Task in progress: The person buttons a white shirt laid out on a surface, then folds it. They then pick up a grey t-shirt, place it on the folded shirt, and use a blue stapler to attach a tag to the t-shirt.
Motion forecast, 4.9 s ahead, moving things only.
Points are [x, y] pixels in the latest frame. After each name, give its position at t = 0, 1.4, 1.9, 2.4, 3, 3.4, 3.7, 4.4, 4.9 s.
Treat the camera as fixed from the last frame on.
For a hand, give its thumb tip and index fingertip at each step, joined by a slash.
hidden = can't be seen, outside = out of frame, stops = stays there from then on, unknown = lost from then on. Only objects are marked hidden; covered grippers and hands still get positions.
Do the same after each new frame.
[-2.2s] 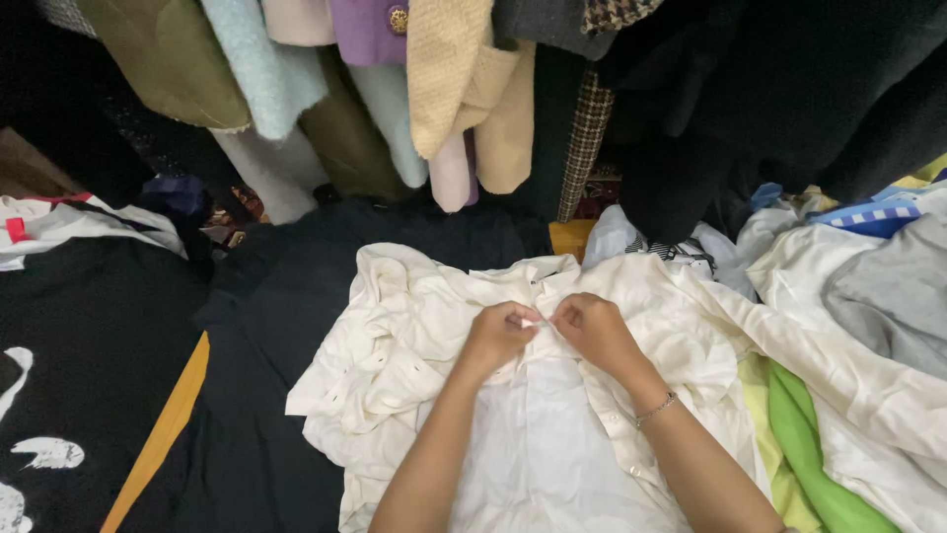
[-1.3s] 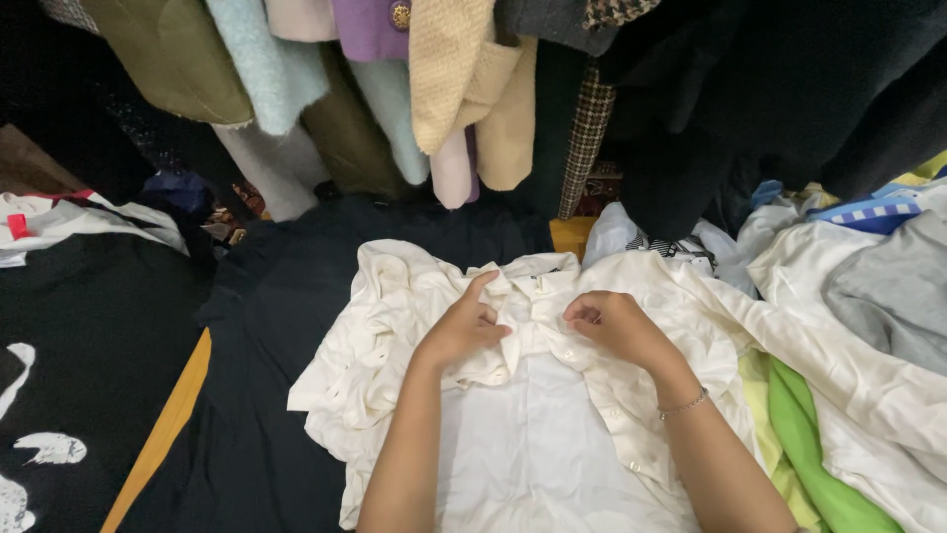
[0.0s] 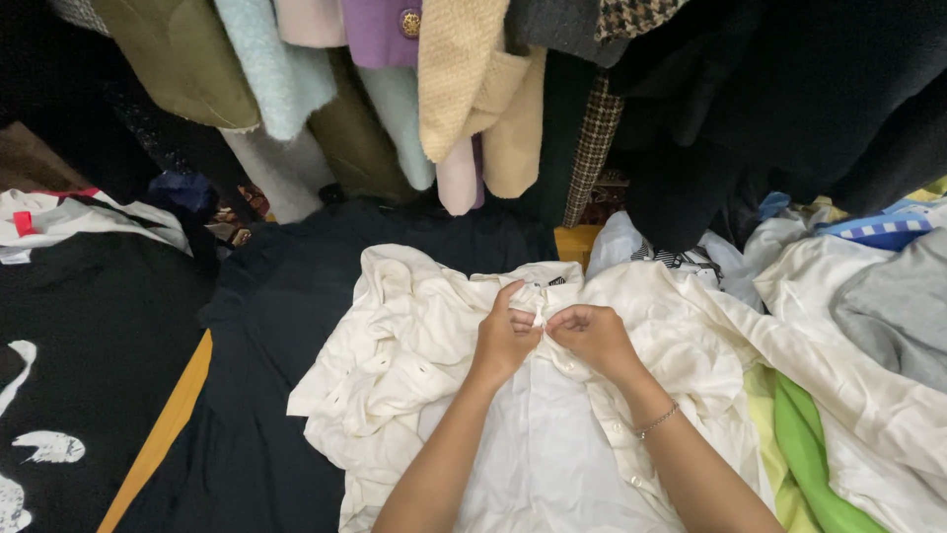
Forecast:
white button-up shirt: [536, 386] [536, 385] [536, 385] [536, 387] [536, 389] [538, 396] [538, 403] stops
left hand: [538, 332]/[520, 283] [545, 330]/[535, 284] [546, 329]/[532, 282] [539, 322]/[529, 285] [516, 369]/[515, 363] [551, 357]/[541, 340] [544, 384]/[547, 366] stops
right hand: [549, 336]/[550, 325] [553, 324]/[551, 314] [556, 322]/[552, 304] [549, 322]/[556, 310] [574, 376]/[567, 373] [560, 373]/[555, 369] [555, 385]/[553, 378] stops

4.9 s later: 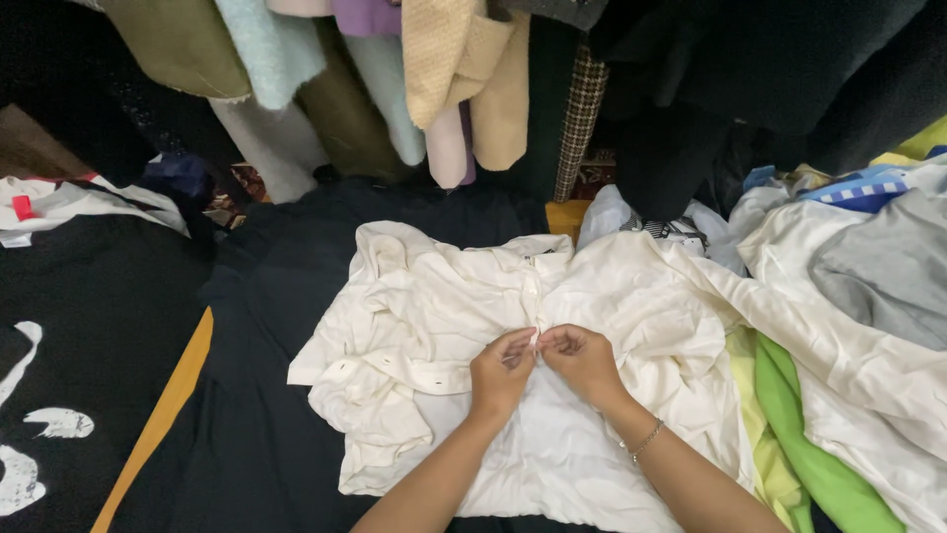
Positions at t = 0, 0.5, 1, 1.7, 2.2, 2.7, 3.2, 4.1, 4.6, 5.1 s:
left hand: [532, 350]/[532, 329] [536, 350]/[531, 328] [540, 353]/[537, 327] [535, 342]/[526, 319] [513, 389]/[505, 370] [504, 364]/[507, 353] [508, 364]/[511, 356] [525, 378]/[533, 367] [533, 384]/[539, 369] [538, 382]/[543, 367]
right hand: [542, 354]/[540, 340] [545, 348]/[540, 340] [542, 346]/[547, 343] [545, 337]/[563, 329] [584, 383]/[588, 381] [594, 367]/[587, 355] [598, 336]/[596, 346] [579, 382]/[581, 380] [546, 388]/[549, 383] [549, 385]/[549, 381]

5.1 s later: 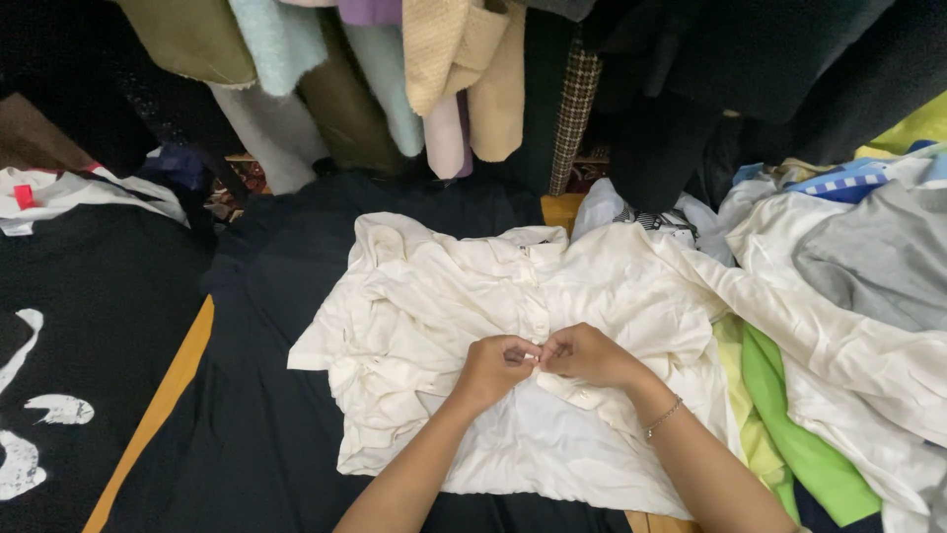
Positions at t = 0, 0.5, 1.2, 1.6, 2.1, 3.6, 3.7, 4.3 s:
left hand: [533, 365]/[538, 351] [535, 367]/[537, 347] [537, 365]/[536, 334] [545, 365]/[548, 341] [542, 368]/[544, 339] [535, 365]/[536, 352] [526, 346]/[527, 335] [384, 294]/[372, 314]
right hand: [544, 369]/[544, 366] [542, 362]/[542, 361] [547, 357]/[544, 352] [545, 359]/[546, 351] [548, 356]/[545, 349] [547, 356]/[548, 344] [550, 349]/[552, 340] [671, 303]/[703, 324]

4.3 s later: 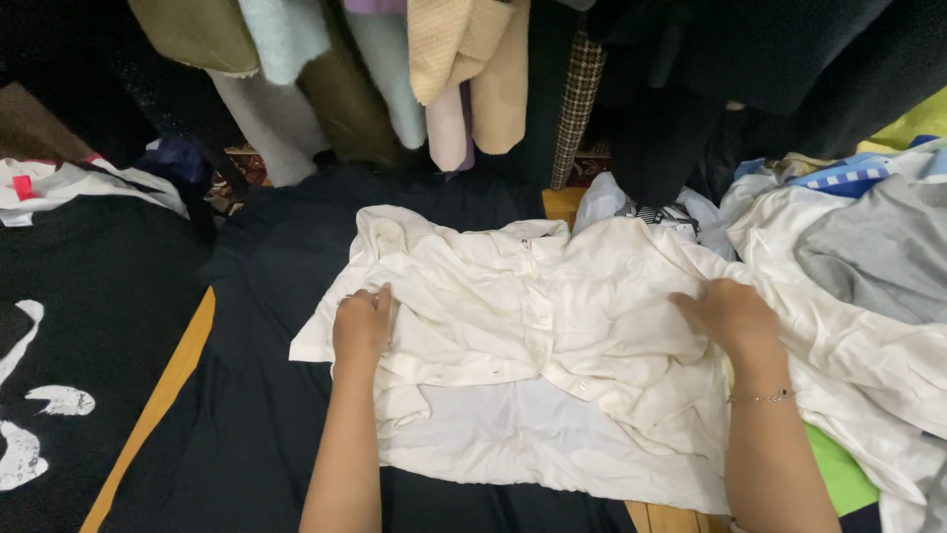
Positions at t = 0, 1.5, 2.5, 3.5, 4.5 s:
white button-up shirt: [533, 351] [535, 348] [529, 328] stops
left hand: [386, 286]/[374, 306] [344, 265]/[347, 268] [369, 245]/[344, 248] [543, 284]/[532, 281] [537, 290]/[533, 280]
right hand: [673, 296]/[705, 317] [724, 259]/[734, 284] [677, 229]/[720, 212] [556, 291]/[558, 287] [553, 295]/[551, 287]

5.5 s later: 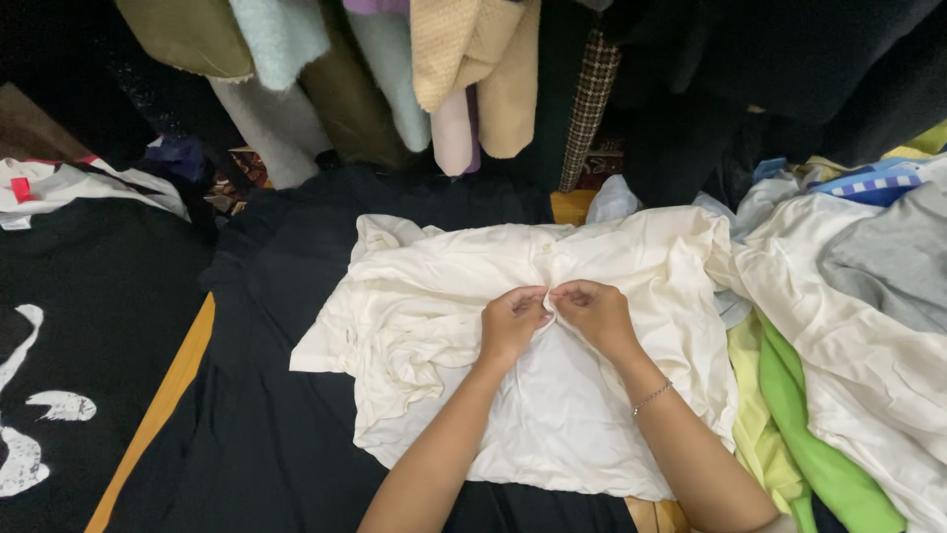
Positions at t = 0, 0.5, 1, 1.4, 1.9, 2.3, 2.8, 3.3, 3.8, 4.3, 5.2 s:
left hand: [542, 306]/[545, 291] [552, 310]/[550, 290] [555, 310]/[550, 288] [556, 308]/[549, 299] [552, 303]/[547, 300] [550, 305]/[547, 300] [517, 333]/[519, 329] [550, 330]/[559, 313] [540, 346]/[534, 314] [538, 348]/[531, 322] [532, 348]/[533, 318]
right hand: [552, 304]/[550, 295] [550, 304]/[553, 295] [554, 300]/[557, 290] [560, 299]/[561, 289] [560, 297]/[561, 290] [565, 301]/[566, 288] [582, 343]/[580, 319] [566, 337]/[560, 330] [553, 353]/[548, 345] stops

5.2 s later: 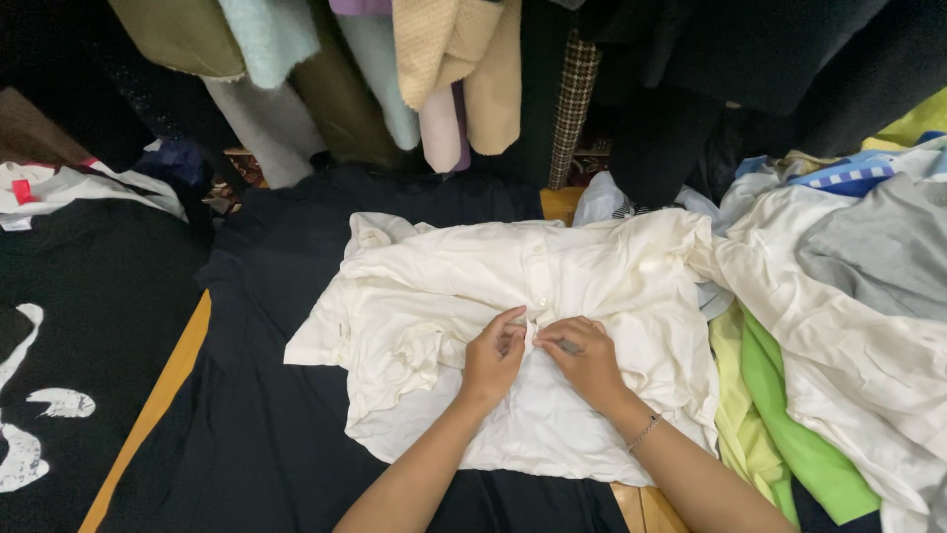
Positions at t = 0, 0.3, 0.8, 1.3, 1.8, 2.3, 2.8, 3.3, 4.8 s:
white button-up shirt: [528, 342] [529, 342] [530, 343] [531, 342] [530, 342] [530, 343] [529, 344] [531, 340] [519, 312]
left hand: [519, 338]/[521, 309] [525, 344]/[521, 310] [534, 339]/[534, 312] [536, 339]/[525, 315] [504, 321]/[504, 306] [379, 290]/[365, 284] [388, 298]/[373, 302] [330, 275]/[337, 282] [439, 316]/[423, 299]
right hand: [538, 343]/[537, 339] [538, 342]/[537, 341] [545, 339]/[545, 334] [548, 335]/[550, 334] [577, 309]/[575, 305] [659, 284]/[691, 277] [675, 292]/[696, 281] [726, 257]/[753, 292] [606, 332]/[604, 314]

